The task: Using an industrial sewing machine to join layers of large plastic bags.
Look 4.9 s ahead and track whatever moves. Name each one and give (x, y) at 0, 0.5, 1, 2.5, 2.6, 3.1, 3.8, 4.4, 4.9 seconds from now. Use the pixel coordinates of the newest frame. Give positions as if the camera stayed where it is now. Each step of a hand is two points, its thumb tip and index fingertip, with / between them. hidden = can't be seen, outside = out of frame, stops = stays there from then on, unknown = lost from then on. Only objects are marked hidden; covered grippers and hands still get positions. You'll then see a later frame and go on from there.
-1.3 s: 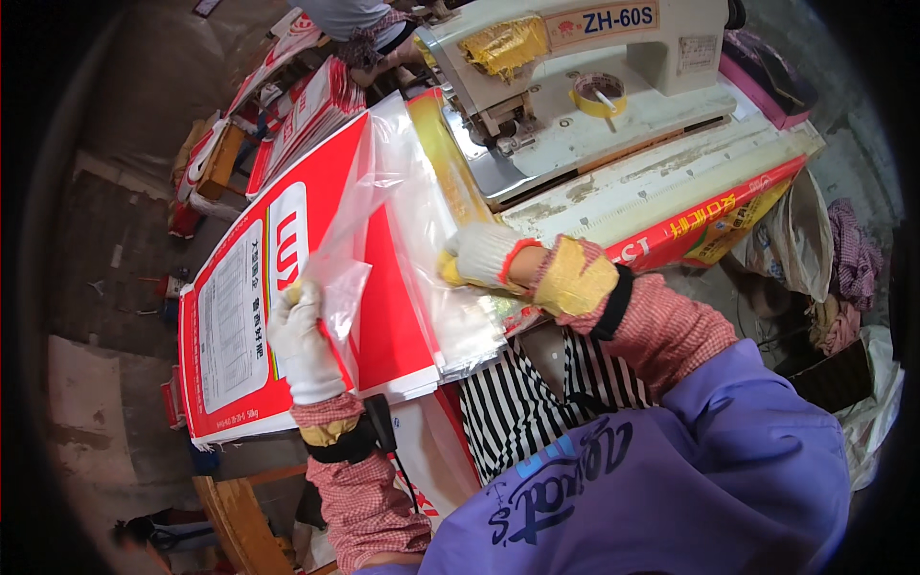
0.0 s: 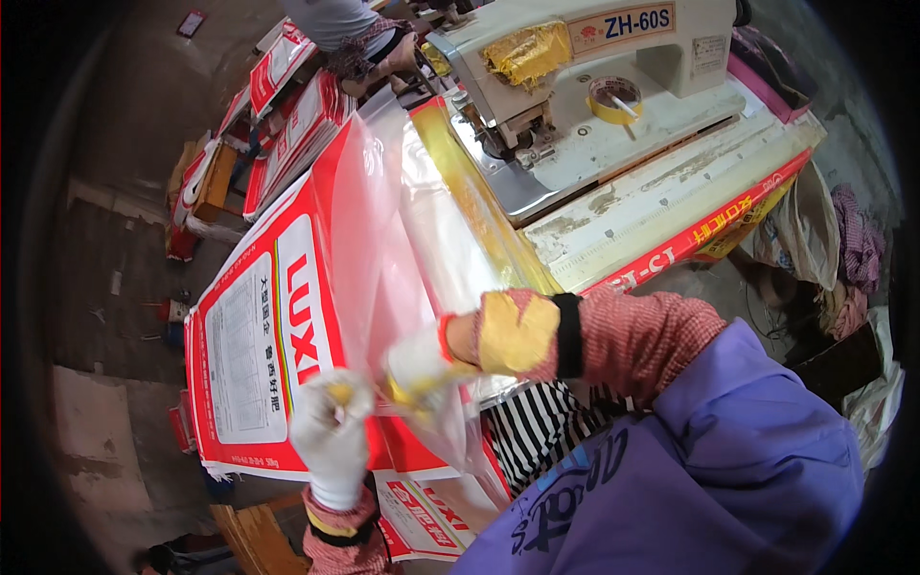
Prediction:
red and white LUXI woven bag with clear liner: (313, 323) (339, 331) (378, 377) (435, 358) (425, 377) (492, 340) (474, 330) (497, 307) (494, 219)
left hand: (366, 391)/(358, 386) (445, 472)/(452, 466) (380, 206)/(380, 199) (303, 52)/(289, 61) (269, 49)/(257, 61) (458, 146)/(461, 134) (439, 130)/(437, 123) (562, 198)/(554, 181) (559, 308)/(464, 272)
right hand: (419, 397)/(413, 389) (381, 196)/(373, 200) (353, 321)/(340, 299) (511, 314)/(509, 304) (481, 327)/(486, 309) (634, 345)/(620, 330) (602, 314)/(599, 312) (541, 190)/(543, 178) (537, 203)/(531, 189)

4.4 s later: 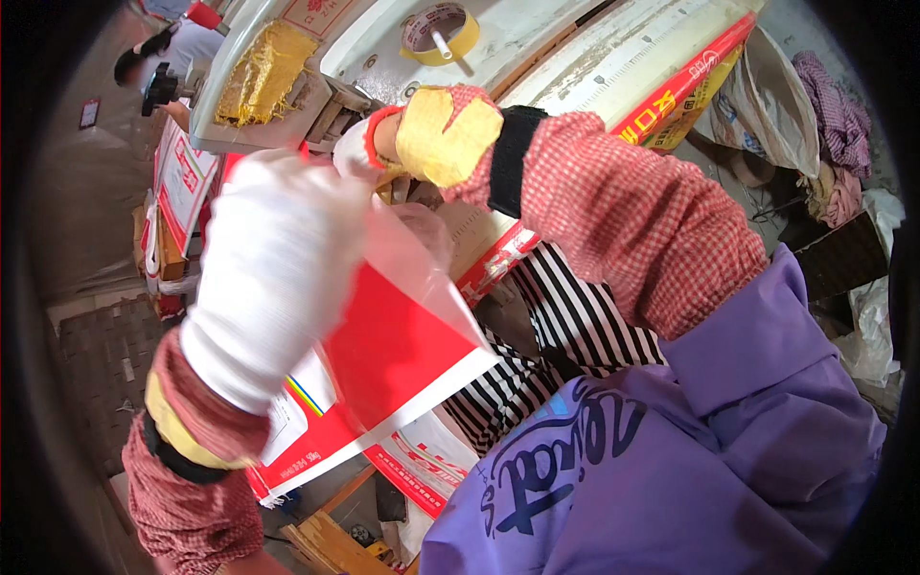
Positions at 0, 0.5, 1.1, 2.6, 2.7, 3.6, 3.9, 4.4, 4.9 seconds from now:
red and white LUXI woven bag with clear liner: (367, 338) (319, 267) (297, 334) (260, 329) (237, 295) (219, 247) (205, 258) (206, 420) (309, 456)
left hand: (359, 230)/(341, 217) (349, 393)/(281, 367) (410, 502)/(400, 491) (461, 411)/(465, 393) (399, 362)/(407, 351) (361, 216)/(358, 217) (293, 257)/(294, 256) (328, 521)/(361, 477) (349, 553)/(347, 532)
right hand: (400, 171)/(400, 154) (399, 188)/(389, 175) (426, 260)/(415, 235) (331, 309)/(319, 299) (467, 150)/(446, 149) (367, 202)/(349, 188) (341, 245)/(327, 200) (285, 405)/(286, 392) (357, 337)/(341, 323)

